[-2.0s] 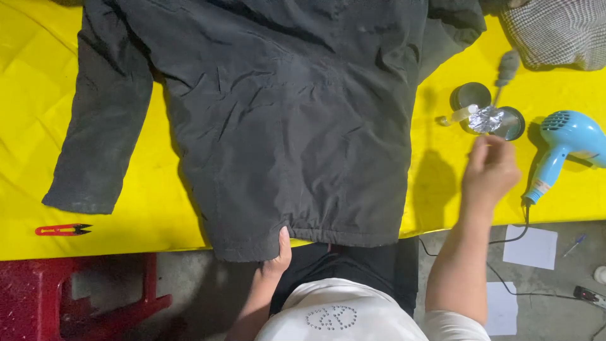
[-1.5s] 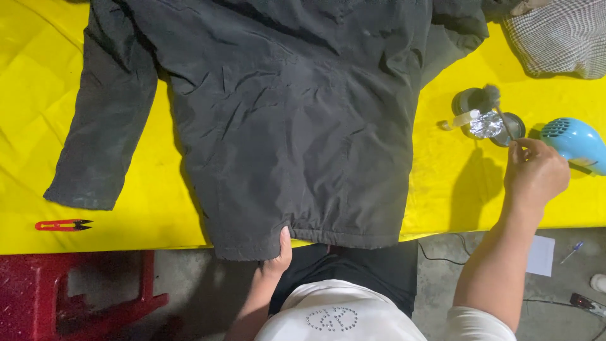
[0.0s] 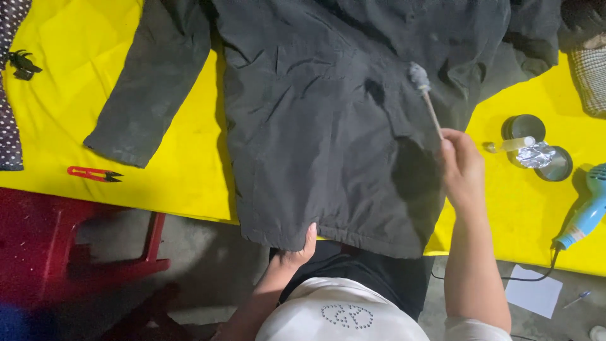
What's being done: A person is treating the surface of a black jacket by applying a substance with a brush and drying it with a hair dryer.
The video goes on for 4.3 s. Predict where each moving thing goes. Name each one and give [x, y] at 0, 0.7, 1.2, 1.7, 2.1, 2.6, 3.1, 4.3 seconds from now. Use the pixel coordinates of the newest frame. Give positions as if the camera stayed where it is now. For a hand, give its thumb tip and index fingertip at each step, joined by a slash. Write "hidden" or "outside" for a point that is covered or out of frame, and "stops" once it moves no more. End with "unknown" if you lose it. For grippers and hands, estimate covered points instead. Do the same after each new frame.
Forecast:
stick brush with gray padded tip: [429, 105] [404, 87] [381, 88] [399, 101] [348, 90] [358, 83] [356, 101] [352, 76]
right hand: [446, 139]/[440, 130] [412, 119]/[411, 97] [400, 116]/[389, 99] [408, 132]/[402, 111] [367, 120]/[357, 102] [373, 118]/[367, 93] [373, 139]/[365, 112] [376, 99]/[365, 86]

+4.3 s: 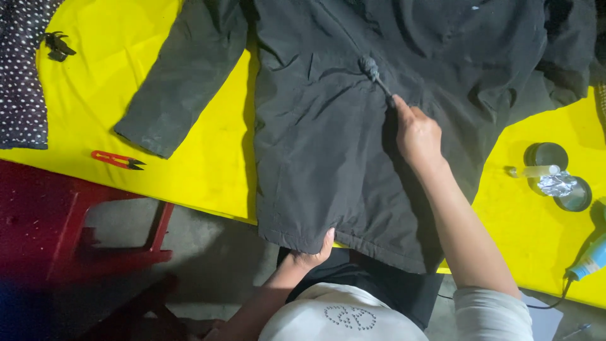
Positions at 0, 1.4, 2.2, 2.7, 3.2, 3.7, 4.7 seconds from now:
stick brush with gray padded tip: [384, 88] [381, 92] [346, 107] [406, 105] [413, 99] [397, 114] [429, 122]
right hand: [406, 113]/[396, 99] [392, 120]/[387, 103] [369, 136]/[359, 113] [418, 135]/[413, 117] [427, 126]/[422, 110] [413, 148]/[406, 129] [434, 157]/[438, 133]

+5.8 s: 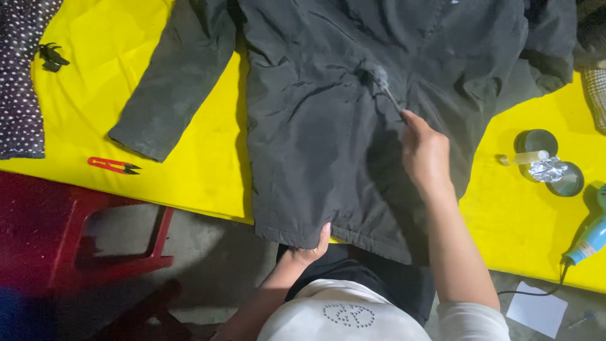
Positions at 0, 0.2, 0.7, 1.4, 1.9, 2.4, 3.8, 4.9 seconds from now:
stick brush with gray padded tip: [393, 100] [370, 89] [423, 106] [417, 116] [336, 84] [399, 90] [439, 112] [497, 159]
right hand: [407, 130]/[404, 111] [387, 115]/[379, 98] [435, 135]/[427, 117] [431, 143]/[428, 124] [358, 110]/[346, 92] [413, 116]/[405, 101] [449, 135]/[445, 123] [478, 184]/[483, 169]

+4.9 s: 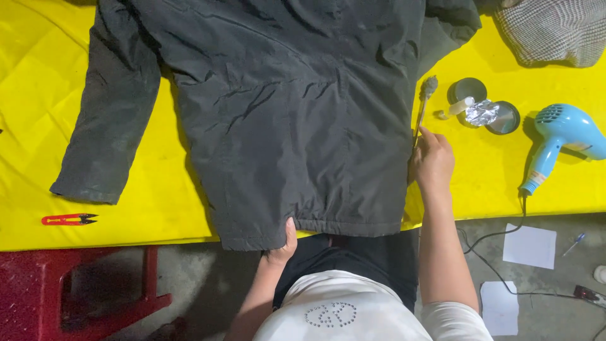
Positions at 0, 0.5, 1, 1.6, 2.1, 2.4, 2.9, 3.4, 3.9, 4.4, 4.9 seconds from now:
small clear spray bottle: [461, 106] [462, 109] [437, 91] outside [276, 72] [308, 63] [297, 29] [232, 37] [328, 32] [292, 24] [374, 44]
right hand: [419, 143]/[419, 128] [460, 117]/[483, 108] [423, 96]/[437, 82] [248, 1]/outside [290, 77]/[266, 65] [303, 61]/[296, 46] [302, 46]/[285, 5] [247, 54]/[219, 17] [328, 43]/[322, 11] [292, 38]/outside [367, 64]/[375, 20]

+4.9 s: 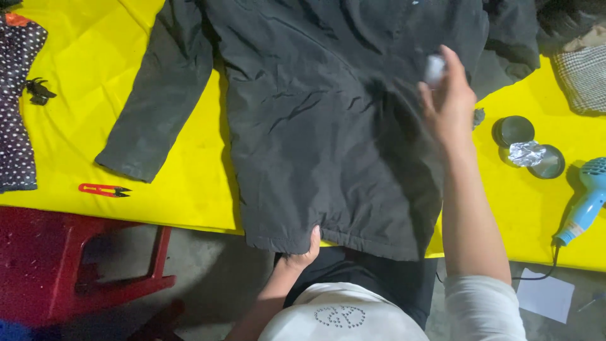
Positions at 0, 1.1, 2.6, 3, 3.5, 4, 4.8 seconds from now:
small clear spray bottle: [435, 71] [499, 139] stops
blue hair dryer: [592, 192] outside [322, 74] [338, 67] [355, 64] [284, 66] [384, 67]
right hand: [423, 89]/[443, 49] [575, 196]/outside [363, 87]/[360, 104] [361, 85]/[366, 87] [375, 83]/[389, 87] [321, 77]/[331, 101] [408, 83]/[410, 98]

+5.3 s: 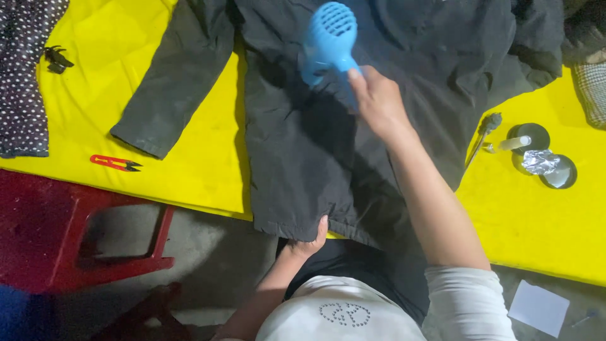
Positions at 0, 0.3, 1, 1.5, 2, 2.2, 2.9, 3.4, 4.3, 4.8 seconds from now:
stick brush with gray padded tip: [477, 146] [477, 146] [477, 146] [477, 146] [477, 146] [477, 146] [477, 146] [477, 146] [480, 146] [543, 166]
blue hair dryer: [331, 45] [351, 36] [333, 36] [522, 79] outside [605, 189] outside outside stops
left hand: [325, 220]/[316, 208] [325, 218]/[321, 209] [325, 218]/[320, 211] [330, 222]/[321, 209] [338, 262]/[342, 249] [332, 248]/[344, 220] [361, 123]/[359, 90] [360, 136]/[359, 104] [363, 182]/[366, 152] [353, 177]/[353, 149]
right hand: [353, 72]/[351, 77] [368, 66]/[375, 81] [352, 57]/[358, 86] [519, 121]/[508, 123] [596, 204]/outside [577, 207]/[590, 218] [585, 208]/[605, 223] [575, 209]/outside [473, 162]/[475, 167] [542, 182]/[545, 185]

